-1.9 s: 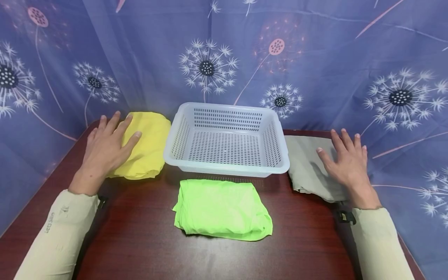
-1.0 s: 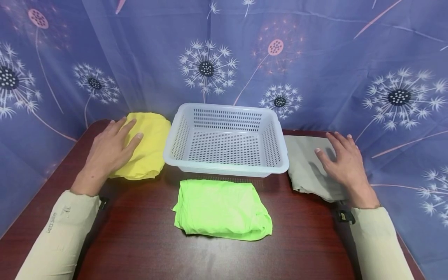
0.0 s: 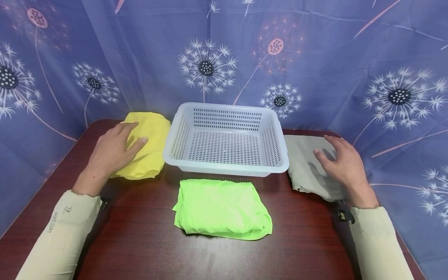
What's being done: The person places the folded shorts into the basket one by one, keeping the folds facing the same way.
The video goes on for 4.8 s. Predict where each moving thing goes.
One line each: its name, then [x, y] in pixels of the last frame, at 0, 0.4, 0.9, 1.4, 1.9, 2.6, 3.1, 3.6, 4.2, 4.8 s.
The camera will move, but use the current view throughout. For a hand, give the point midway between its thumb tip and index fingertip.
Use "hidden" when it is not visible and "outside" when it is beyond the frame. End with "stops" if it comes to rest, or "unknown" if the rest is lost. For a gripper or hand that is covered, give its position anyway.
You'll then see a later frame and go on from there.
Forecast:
left hand: [143, 131] [144, 132] [145, 134] [147, 136] [152, 140] [157, 146] [160, 149] [160, 151] [162, 151] [167, 155]
right hand: [324, 143] [323, 143] [323, 144] [318, 145] [311, 146] [305, 147] [299, 150] [294, 155] [293, 156] [288, 160]

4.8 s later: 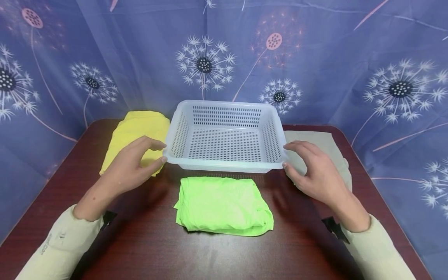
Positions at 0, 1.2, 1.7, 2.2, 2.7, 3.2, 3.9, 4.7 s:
left hand: [167, 154] [179, 165] [181, 167] [184, 170] [187, 176] [190, 180] [193, 183] [193, 184]
right hand: [288, 156] [276, 167] [274, 170] [272, 173] [272, 176] [270, 181] [266, 182] [261, 186]

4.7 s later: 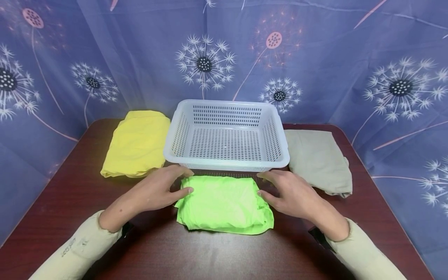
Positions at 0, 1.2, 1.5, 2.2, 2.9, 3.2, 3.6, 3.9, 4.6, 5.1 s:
left hand: [194, 183] [193, 182] [192, 181] [191, 184] [194, 191] [193, 192] [194, 192] [193, 192] [195, 192] [198, 193]
right hand: [261, 185] [256, 190] [256, 189] [254, 194] [254, 194] [256, 194] [250, 195] stops

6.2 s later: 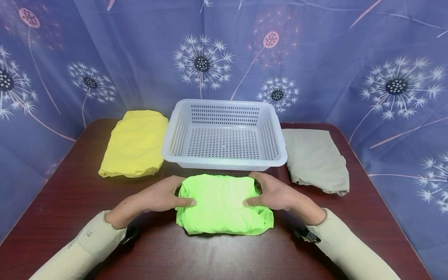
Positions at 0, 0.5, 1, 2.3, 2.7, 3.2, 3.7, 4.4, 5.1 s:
folded neon green shorts: [223, 205] [222, 203] [223, 203] [223, 204] [225, 204] [225, 203] [225, 200] [224, 195] [223, 189]
left hand: [199, 201] [200, 197] [201, 196] [199, 196] [200, 195] [199, 193] [199, 190] [199, 181] [200, 176]
right hand: [247, 189] [248, 186] [249, 186] [250, 185] [249, 185] [249, 183] [250, 180] [250, 179] [249, 174]

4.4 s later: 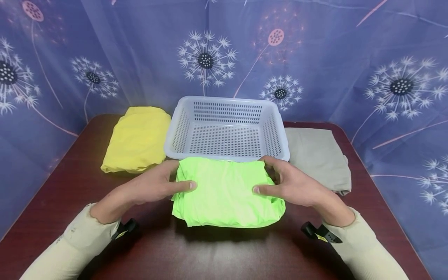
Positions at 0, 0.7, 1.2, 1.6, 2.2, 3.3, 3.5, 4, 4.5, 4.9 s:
folded neon green shorts: [227, 193] [226, 187] [227, 183] [227, 180] [227, 175] [229, 168] [228, 165] [227, 160] [229, 153] [228, 150]
left hand: [201, 178] [202, 174] [203, 171] [202, 168] [204, 162] [206, 154] [205, 151] [203, 146] [206, 139] [206, 133]
right hand: [253, 177] [252, 172] [253, 170] [252, 165] [253, 160] [254, 152] [254, 150] [254, 148] [258, 142] [261, 140]

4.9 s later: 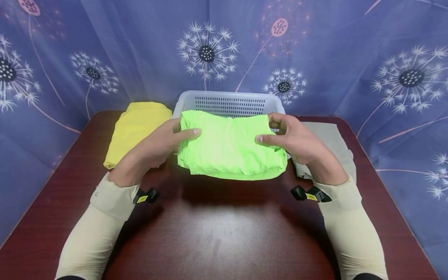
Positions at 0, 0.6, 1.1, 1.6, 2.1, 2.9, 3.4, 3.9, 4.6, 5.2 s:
folded neon green shorts: [230, 146] [230, 141] [231, 136] [230, 133] [231, 129] [231, 123] [230, 119] stops
left hand: [207, 130] [208, 122] [208, 119] [208, 116] [209, 114] [210, 111] [210, 107] [207, 107] stops
right hand: [264, 136] [261, 127] [260, 123] [259, 121] [260, 116] [259, 108] [259, 106] [257, 106] stops

